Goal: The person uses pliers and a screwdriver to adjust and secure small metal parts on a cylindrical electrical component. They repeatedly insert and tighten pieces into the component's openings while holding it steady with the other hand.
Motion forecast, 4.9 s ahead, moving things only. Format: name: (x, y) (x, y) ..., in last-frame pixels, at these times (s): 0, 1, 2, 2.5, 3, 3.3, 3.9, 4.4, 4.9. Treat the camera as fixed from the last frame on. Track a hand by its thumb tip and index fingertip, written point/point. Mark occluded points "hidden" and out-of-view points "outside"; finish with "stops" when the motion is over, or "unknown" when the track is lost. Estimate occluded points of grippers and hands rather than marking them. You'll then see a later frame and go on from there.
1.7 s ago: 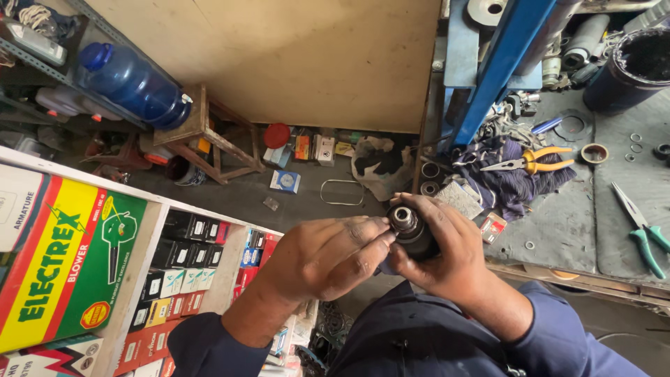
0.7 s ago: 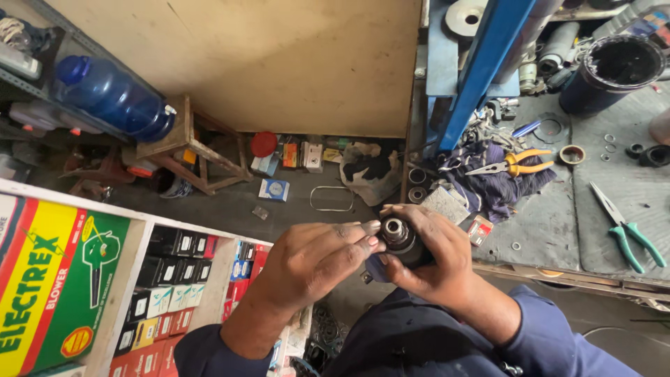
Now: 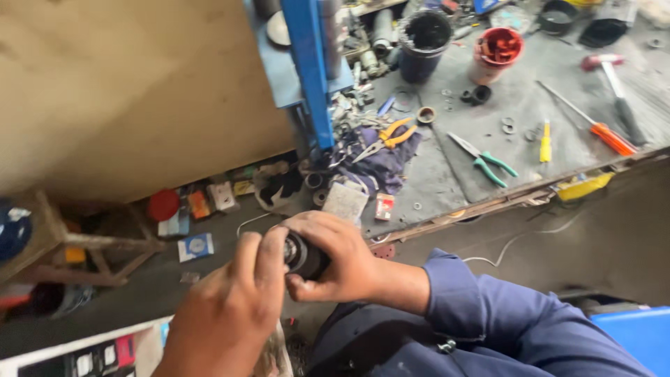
green-handled pliers: (479, 158) (480, 159) (353, 260) (352, 279) (353, 288) (348, 293) (364, 282) (384, 254) (438, 221)
left hand: (263, 276)/(272, 226) (277, 272)/(261, 227) (322, 298)/(257, 200) (307, 289)/(282, 206) (284, 280)/(287, 226) (278, 276)/(288, 228) (281, 272)/(289, 226) (272, 281)/(283, 220) (273, 270)/(267, 236)
right hand: (292, 277)/(288, 226) (472, 178)/(495, 163) (424, 261)/(408, 220) (421, 310)/(409, 242) (412, 332)/(411, 267) (411, 332)/(407, 271) (427, 309)/(421, 282) (443, 266)/(429, 242) (463, 251)/(456, 224)

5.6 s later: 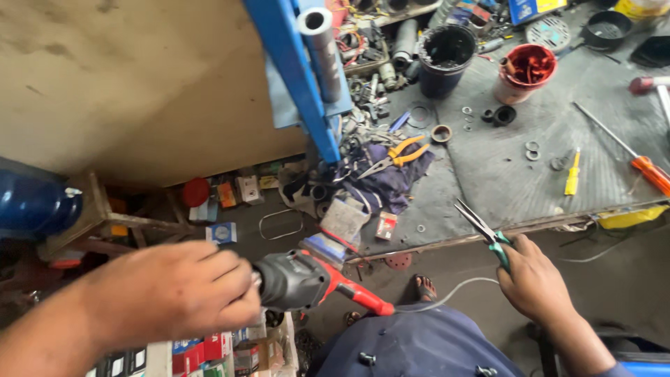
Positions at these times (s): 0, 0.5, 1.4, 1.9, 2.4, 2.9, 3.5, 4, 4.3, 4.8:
green-handled pliers: (492, 238) (533, 202) (647, 141) stops
left hand: (222, 305)/(236, 297) (212, 317)/(235, 289) (240, 270)/(227, 280) (299, 324)/(265, 331) (297, 338)/(277, 342) outside (258, 360)/(246, 348) (296, 358)/(281, 347) (256, 345)/(236, 338) (220, 293)/(215, 273)
right hand: (503, 268)/(502, 253) (534, 224)/(542, 215) (534, 167)/(539, 155) (506, 161)/(511, 156) (491, 155)/(512, 155) (467, 165)/(490, 170) (410, 223)/(401, 233) (338, 321)/(328, 311) (313, 329)/(314, 314) (273, 308)/(308, 270)

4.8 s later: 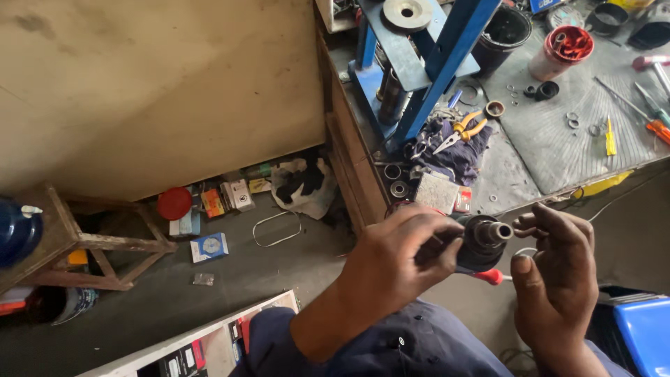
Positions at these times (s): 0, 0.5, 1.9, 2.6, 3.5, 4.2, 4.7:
yellow-handled long-nose pliers: (460, 133) (460, 133) (460, 133) (460, 133) (460, 133) (470, 132) (604, 132)
left hand: (459, 249)/(454, 226) (473, 254)/(459, 241) (461, 254)/(464, 232) (459, 242)/(466, 219) (454, 277)/(453, 246) (407, 287)/(384, 263) (483, 256)/(460, 192)
right hand: (518, 255)/(544, 211) (536, 246)/(540, 206) (525, 256)/(516, 210) (532, 256)/(517, 207) (493, 170)/(504, 147) (482, 147)/(486, 128) (582, 134)/(604, 116)

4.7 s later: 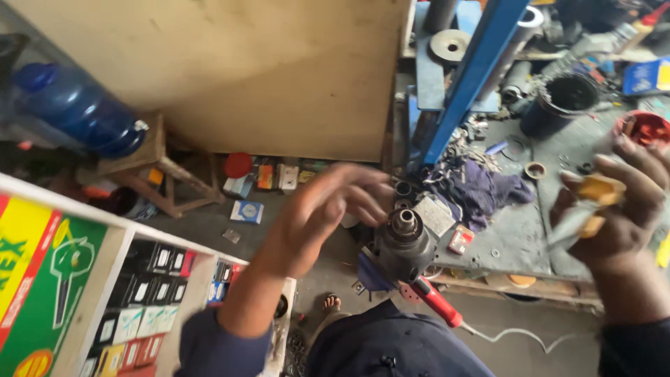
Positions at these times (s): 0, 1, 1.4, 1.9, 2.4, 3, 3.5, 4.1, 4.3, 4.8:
yellow-handled long-nose pliers: (590, 207) (364, 122) (366, 152) (361, 159) (395, 277) (413, 287) (436, 298) (440, 289) (440, 290) (447, 287)
left hand: (348, 213)/(380, 180) (387, 136)/(377, 100) (392, 161)/(364, 106) (402, 150)/(348, 115) (385, 254)/(338, 184) (425, 298)/(350, 226) (466, 330)/(383, 250) (483, 316)/(406, 243) (485, 317)/(405, 245) (499, 307)/(411, 246)
right hand: (553, 195)/(570, 179) (480, 307)/(523, 300) (485, 279)/(515, 263) (478, 267)/(493, 245) (447, 342)/(430, 329) (456, 334)/(448, 320) (450, 329)/(443, 317) (447, 322)/(431, 316) (445, 318)/(428, 311) (443, 316)/(428, 306)

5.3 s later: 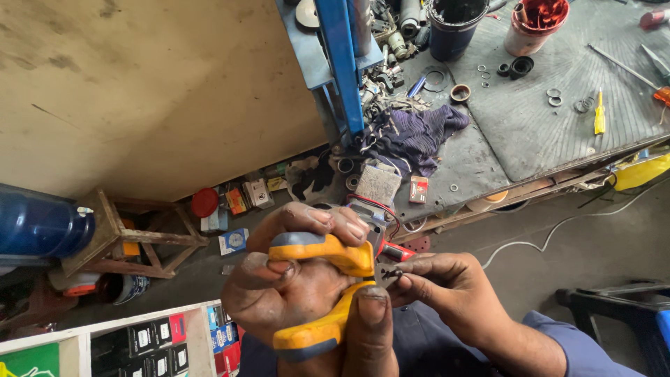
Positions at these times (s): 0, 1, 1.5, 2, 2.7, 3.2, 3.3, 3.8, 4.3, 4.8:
yellow-handled long-nose pliers: (354, 278) (173, 264) (157, 147) (140, 140) (176, 181) (166, 156) (153, 155) (153, 164) (30, 195) (122, 211)
left hand: (382, 296)/(286, 263) (77, 194)/(154, 222) (140, 166)/(178, 84) (91, 166)/(152, 60) (121, 175)/(189, 45) (122, 192)/(193, 45) (109, 193)/(183, 44) (100, 191)/(180, 39) outside (160, 210)/(152, 161)
right hand: (405, 281)/(394, 275) (376, 274)/(367, 247) (380, 194)/(361, 159) (337, 191)/(332, 169) (327, 202)/(320, 189) (350, 198)/(339, 176) (353, 199)/(340, 173) (365, 214)/(337, 167) (338, 232)/(319, 167) (447, 257)/(389, 170)

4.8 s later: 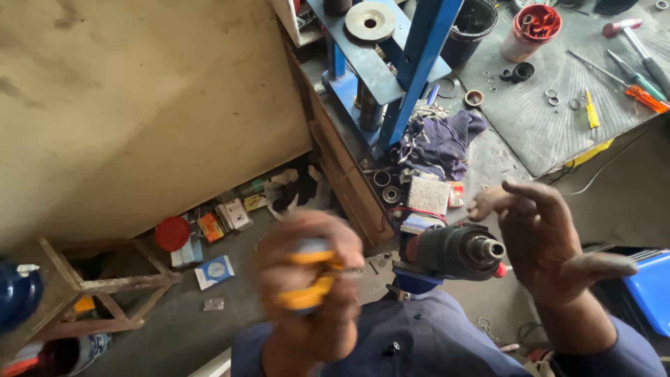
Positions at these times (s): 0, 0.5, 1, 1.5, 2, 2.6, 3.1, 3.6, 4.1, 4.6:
yellow-handled long-nose pliers: (314, 276) (434, 306) (419, 324) (407, 337) (406, 338) (422, 321) (527, 371) (561, 326) (589, 245) (599, 234)
purple cloth rag: (447, 136) (447, 136) (447, 136) (447, 136) (448, 142) (430, 88) stops
left hand: (370, 268)/(332, 209) (443, 314)/(456, 245) (421, 276)/(422, 240) (407, 308)/(370, 284) (418, 330)/(367, 308) (437, 309)/(392, 282) (516, 366)/outside (618, 351)/(621, 336) outside outside
right hand: (639, 265)/(508, 183) (578, 223)/(519, 187) (576, 144)/(582, 132) (511, 88)/(511, 77) (479, 119)/(478, 113) (485, 138)/(478, 132) (472, 143)/(473, 138) (471, 144)/(473, 142) (476, 145)/(478, 143) (478, 144)/(480, 141)

